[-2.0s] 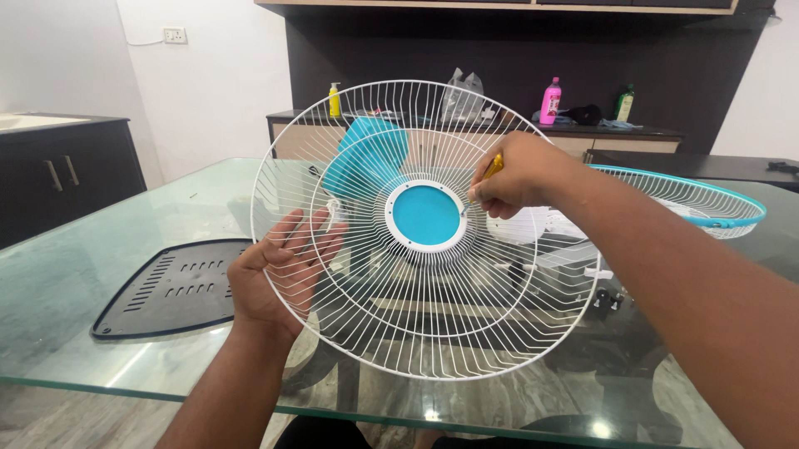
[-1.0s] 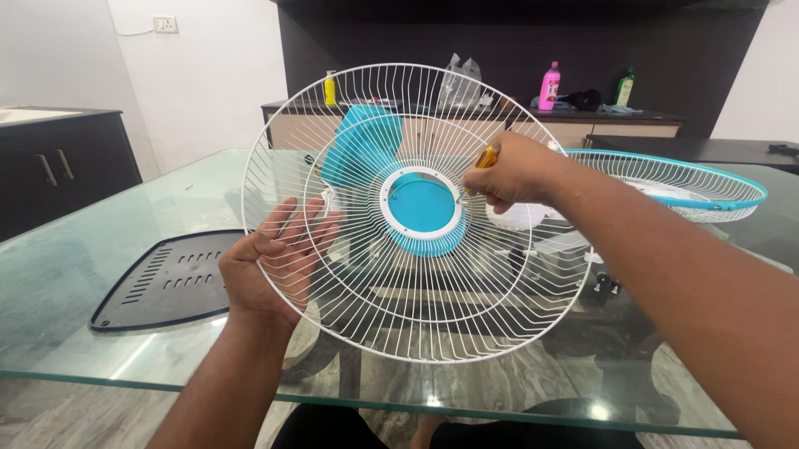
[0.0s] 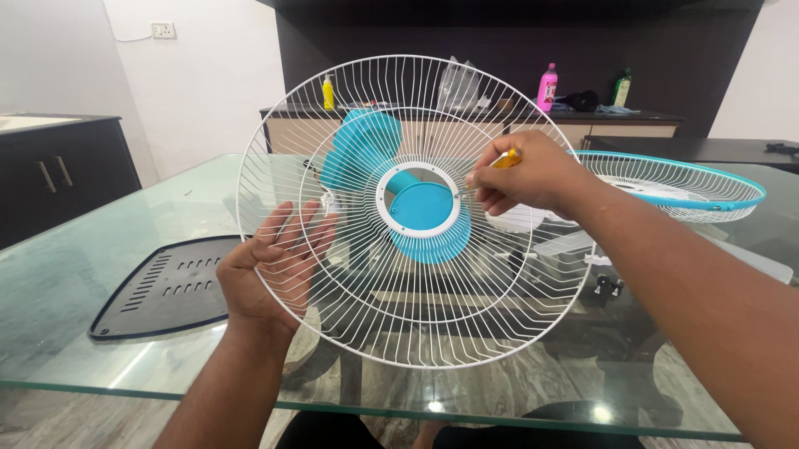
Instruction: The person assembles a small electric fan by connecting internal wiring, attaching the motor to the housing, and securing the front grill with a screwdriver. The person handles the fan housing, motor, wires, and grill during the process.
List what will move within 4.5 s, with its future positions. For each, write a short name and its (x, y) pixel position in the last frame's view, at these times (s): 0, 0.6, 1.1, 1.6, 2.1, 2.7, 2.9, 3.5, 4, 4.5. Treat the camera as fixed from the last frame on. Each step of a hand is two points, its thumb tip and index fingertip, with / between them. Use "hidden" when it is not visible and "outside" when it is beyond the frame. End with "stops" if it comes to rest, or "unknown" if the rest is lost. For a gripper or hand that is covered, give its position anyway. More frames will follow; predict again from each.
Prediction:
yellow screwdriver: (499, 163) (511, 191) (514, 197) (508, 203) (509, 189) (506, 184) (505, 183) (485, 170) (488, 166) (478, 168)
right hand: (471, 177)/(477, 182) (500, 157)/(501, 198) (489, 179)/(490, 197) (486, 191)/(483, 201) (488, 187)/(485, 196) (484, 183)/(483, 196) (481, 181)/(481, 196) (479, 179)/(482, 185) (468, 178)/(486, 179) (472, 184)/(475, 176)

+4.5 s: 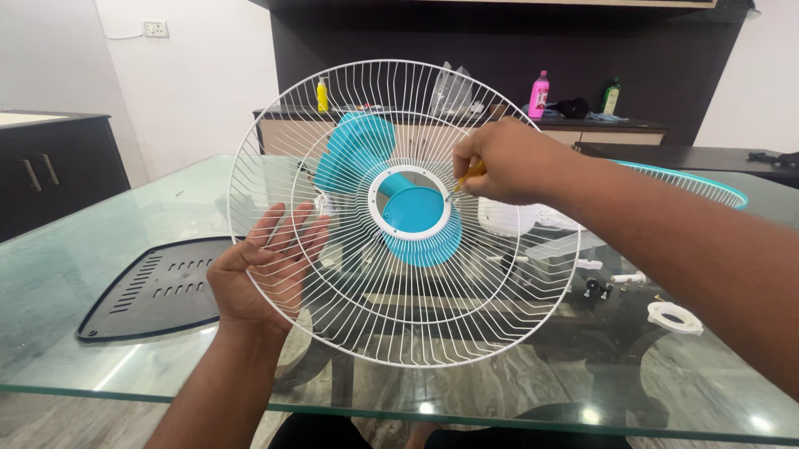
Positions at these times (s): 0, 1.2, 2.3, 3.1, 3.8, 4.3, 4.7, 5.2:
white wire fan grill: (409, 203) (409, 204) (407, 205) (411, 205) (411, 206) (413, 207) (415, 208) (377, 169)
yellow screwdriver: (471, 173) (473, 178) (477, 192) (458, 175) (482, 164) (736, 261) (725, 289) (596, 270)
teal round grill cap: (422, 227) (425, 230) (464, 307) stops
small metal screw: (448, 200) (449, 198) (446, 201) (445, 203) hidden hidden hidden (713, 309)
left hand: (266, 249)/(284, 206) (266, 249)/(283, 207) (262, 250)/(282, 207) (263, 250)/(284, 207) (263, 250)/(286, 208) (264, 249)/(285, 210) (265, 252)/(284, 213) (231, 259)/(257, 218)
right hand: (465, 189)/(468, 181) (469, 189)/(468, 181) (472, 204)/(455, 199) (445, 202)/(447, 198) (475, 196)/(484, 195) (703, 269)/(706, 268) (707, 307)/(711, 304) (564, 282)/(579, 270)

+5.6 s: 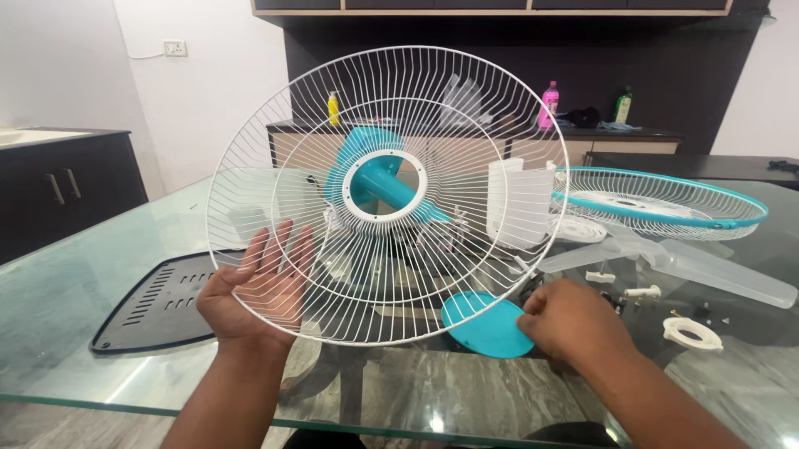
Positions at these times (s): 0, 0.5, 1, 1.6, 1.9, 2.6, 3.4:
white wire fan grill: (385, 187) (380, 181) (389, 192) (391, 191) (389, 194) (399, 202) (404, 213)
yellow screwdriver: (543, 286) hidden hidden hidden hidden (582, 227) (572, 236)
teal round grill cap: (489, 324) (636, 288) outside outside outside hidden hidden
left hand: (244, 268)/(268, 231) (241, 266)/(266, 230) (250, 265)/(273, 231) (257, 263)/(272, 232) (250, 263)/(269, 232) (262, 263)/(280, 229) (267, 265)/(285, 229)
right hand: (527, 324)/(532, 320) (672, 290)/(680, 291) (754, 280)/(772, 283) (759, 257)/(786, 261) (778, 238)/outside (556, 239)/(570, 206) (548, 276)/(561, 216)

